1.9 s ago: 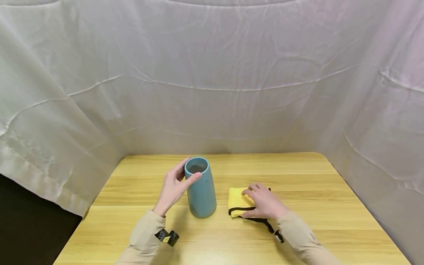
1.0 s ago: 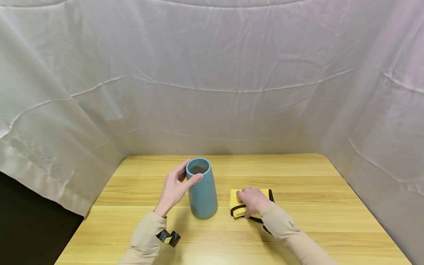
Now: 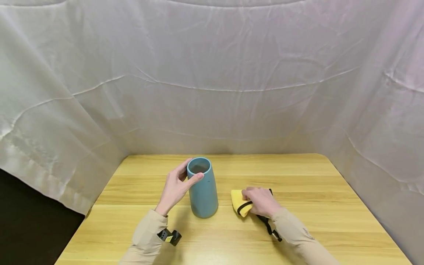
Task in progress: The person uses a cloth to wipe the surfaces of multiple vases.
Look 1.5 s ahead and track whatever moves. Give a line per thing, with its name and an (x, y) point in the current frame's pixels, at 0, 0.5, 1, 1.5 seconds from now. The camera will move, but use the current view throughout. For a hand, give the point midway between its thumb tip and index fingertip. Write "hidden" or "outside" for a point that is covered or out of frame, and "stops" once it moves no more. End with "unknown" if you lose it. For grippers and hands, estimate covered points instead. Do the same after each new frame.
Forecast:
yellow cloth with black trim: (250, 202) (250, 196) (243, 189) (230, 184)
right hand: (250, 204) (252, 196) (245, 188) (232, 183)

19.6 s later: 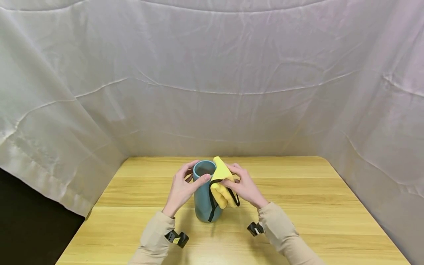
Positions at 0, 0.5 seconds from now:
yellow cloth with black trim: (224, 183) (225, 192)
right hand: (220, 173) (222, 183)

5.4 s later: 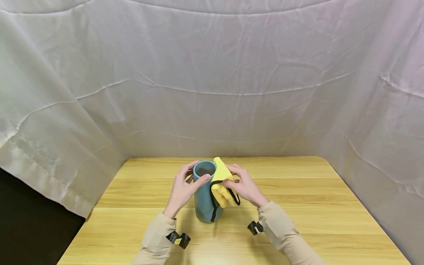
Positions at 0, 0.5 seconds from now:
yellow cloth with black trim: (224, 183) (226, 197)
right hand: (220, 175) (223, 191)

